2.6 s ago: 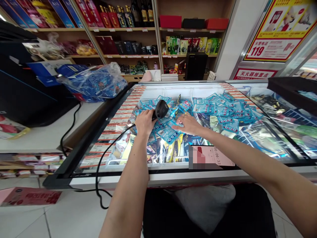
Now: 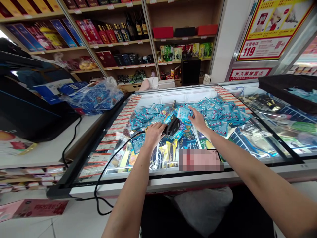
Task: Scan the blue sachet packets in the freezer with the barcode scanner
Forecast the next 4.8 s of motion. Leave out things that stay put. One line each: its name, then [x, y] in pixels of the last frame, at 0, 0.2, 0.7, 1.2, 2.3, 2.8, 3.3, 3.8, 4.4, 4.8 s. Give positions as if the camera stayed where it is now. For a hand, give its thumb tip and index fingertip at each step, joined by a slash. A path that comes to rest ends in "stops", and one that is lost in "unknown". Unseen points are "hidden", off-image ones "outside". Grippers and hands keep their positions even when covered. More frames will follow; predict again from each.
black corded barcode scanner: [171, 128] [171, 128] [167, 136] [163, 139] [155, 136] [156, 134] [157, 134] [157, 133] [162, 131] [161, 126]
left hand: [165, 133]/[167, 126] [164, 134]/[167, 126] [159, 143]/[163, 133] [155, 144]/[158, 136] [148, 142]/[151, 134] [149, 140]/[152, 132] [150, 140]/[153, 132] [150, 139]/[153, 131] [156, 137]/[158, 129] [155, 133]/[157, 125]
right hand: [189, 116]/[189, 108] [191, 117]/[192, 110] [188, 122]/[185, 118] [182, 116]/[181, 114] [148, 120]/[147, 113] [164, 125]/[162, 118] [187, 116]/[184, 112] [202, 111]/[199, 108] [189, 121]/[196, 112] [203, 112]/[207, 105]

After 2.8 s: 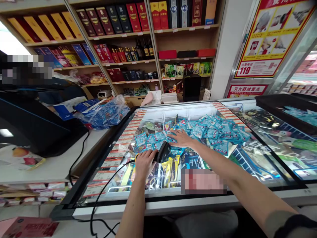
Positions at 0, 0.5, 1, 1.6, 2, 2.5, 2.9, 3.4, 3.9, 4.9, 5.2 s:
black corded barcode scanner: [161, 153] [163, 152] [163, 152] [167, 149] [167, 146] [185, 142] [184, 143] [186, 145] [187, 146] [185, 144] [183, 142]
blue sachet packet: hidden hidden hidden hidden [208, 127] [204, 131] [204, 128] [202, 130] [203, 132] [215, 127] [222, 127]
left hand: [155, 158]/[158, 151] [156, 158]/[159, 150] [156, 158]/[159, 150] [161, 156]/[163, 148] [161, 152]/[163, 144] [179, 146]/[182, 140] [178, 147]/[181, 140] [179, 149]/[182, 143] [181, 150]/[183, 144] [179, 149]/[181, 142] [179, 147]/[180, 142]
right hand: [170, 144]/[167, 136] [191, 135]/[188, 130] [205, 129]/[202, 126] [192, 139]/[199, 130] [206, 132]/[209, 125] [208, 131]/[206, 129] [208, 132]/[210, 124] [209, 131]/[209, 128] [210, 132]/[209, 129] [221, 129]/[220, 125] [223, 130]/[227, 124]

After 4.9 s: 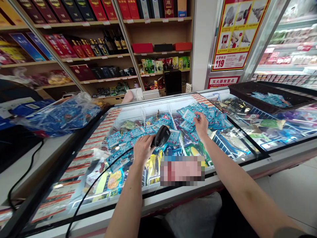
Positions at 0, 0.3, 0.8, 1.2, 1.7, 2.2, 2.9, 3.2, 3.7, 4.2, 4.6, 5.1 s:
blue sachet packet: [190, 116] [197, 116] hidden hidden hidden hidden hidden hidden hidden hidden hidden hidden
blue sachet packet: [174, 136] [174, 136] [174, 136] [174, 136] [181, 123] [179, 125] [179, 125] [179, 125] [179, 125] [179, 125] [193, 115] hidden
right hand: [195, 118]/[195, 114] [198, 118]/[202, 113] [195, 120]/[194, 119] [174, 139]/[177, 129] [184, 127]/[187, 116] [185, 124]/[184, 118] [185, 124]/[183, 120] [185, 124]/[183, 120] [184, 124]/[184, 120] [185, 124]/[184, 120] [195, 118]/[197, 113] [194, 121]/[194, 119]

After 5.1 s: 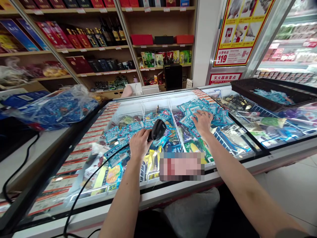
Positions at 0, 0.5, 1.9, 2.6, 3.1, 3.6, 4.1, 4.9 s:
black corded barcode scanner: [157, 131] [153, 129] [152, 130] [158, 134] [159, 134] [159, 134] [156, 132] [146, 129]
blue sachet packet: hidden hidden [168, 124] [174, 119] [174, 119] [175, 118] [188, 110] hidden
left hand: [152, 138]/[152, 131] [149, 137]/[148, 129] [148, 138]/[148, 131] [152, 141]/[153, 133] [151, 141]/[153, 133] [152, 141]/[154, 133] [150, 139]/[151, 132] [142, 137]/[141, 130]
right hand: [194, 117]/[194, 114] [181, 124]/[179, 119] [172, 126]/[174, 120] [180, 119]/[178, 114] [180, 120]/[178, 114] [180, 120]/[178, 114] [188, 115]/[191, 107] [179, 121]/[178, 115]

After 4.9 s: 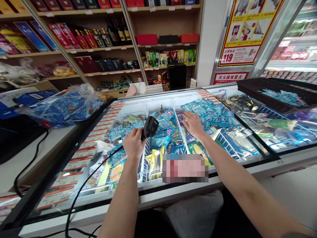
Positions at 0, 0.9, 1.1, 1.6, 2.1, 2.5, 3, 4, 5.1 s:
black corded barcode scanner: [149, 128] [154, 130] [156, 131] [162, 135] [162, 135] [162, 135] [158, 132] [141, 127] [145, 127]
blue sachet packet: hidden [172, 123] [176, 120] [177, 119] [177, 120] [177, 120] [187, 113] hidden hidden
left hand: [145, 136]/[144, 129] [148, 137]/[149, 131] [150, 138]/[151, 131] [155, 141]/[157, 134] [155, 141]/[158, 133] [155, 141]/[158, 134] [152, 138]/[153, 131] [140, 135]/[136, 130] [143, 136]/[140, 129]
right hand: [183, 121]/[182, 115] [176, 129]/[180, 121] [182, 123]/[182, 116] [185, 121]/[184, 115] [184, 121]/[183, 116] [184, 121]/[184, 116] [191, 115]/[190, 112] [172, 136]/[166, 129] [178, 127]/[179, 125]

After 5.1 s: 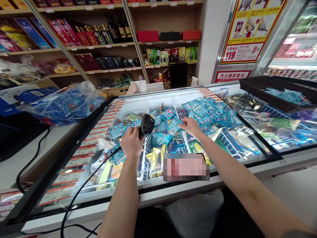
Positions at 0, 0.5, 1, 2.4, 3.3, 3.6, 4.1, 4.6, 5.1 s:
black corded barcode scanner: [146, 126] [157, 130] [162, 131] [154, 128] [144, 126] [145, 126] [150, 127] [158, 132] [159, 132]
blue sachet packet: [175, 124] [181, 114] [181, 115] [184, 124] hidden hidden hidden hidden hidden
blue sachet packet: hidden hidden hidden hidden [163, 129] [163, 129] [170, 121] [175, 117] [174, 117]
left hand: [144, 134]/[141, 128] [151, 137]/[152, 130] [156, 138]/[157, 131] [149, 136]/[149, 129] [142, 134]/[139, 127] [143, 134]/[141, 128] [146, 136]/[145, 129] [151, 138]/[153, 131] [152, 139]/[154, 131]
right hand: [179, 125]/[180, 124] [185, 117]/[188, 116] [185, 117]/[188, 116] [191, 114]/[194, 109] [170, 130]/[170, 130] [168, 133]/[168, 122] [176, 124]/[178, 116] [181, 120]/[183, 112] [181, 120]/[183, 112]

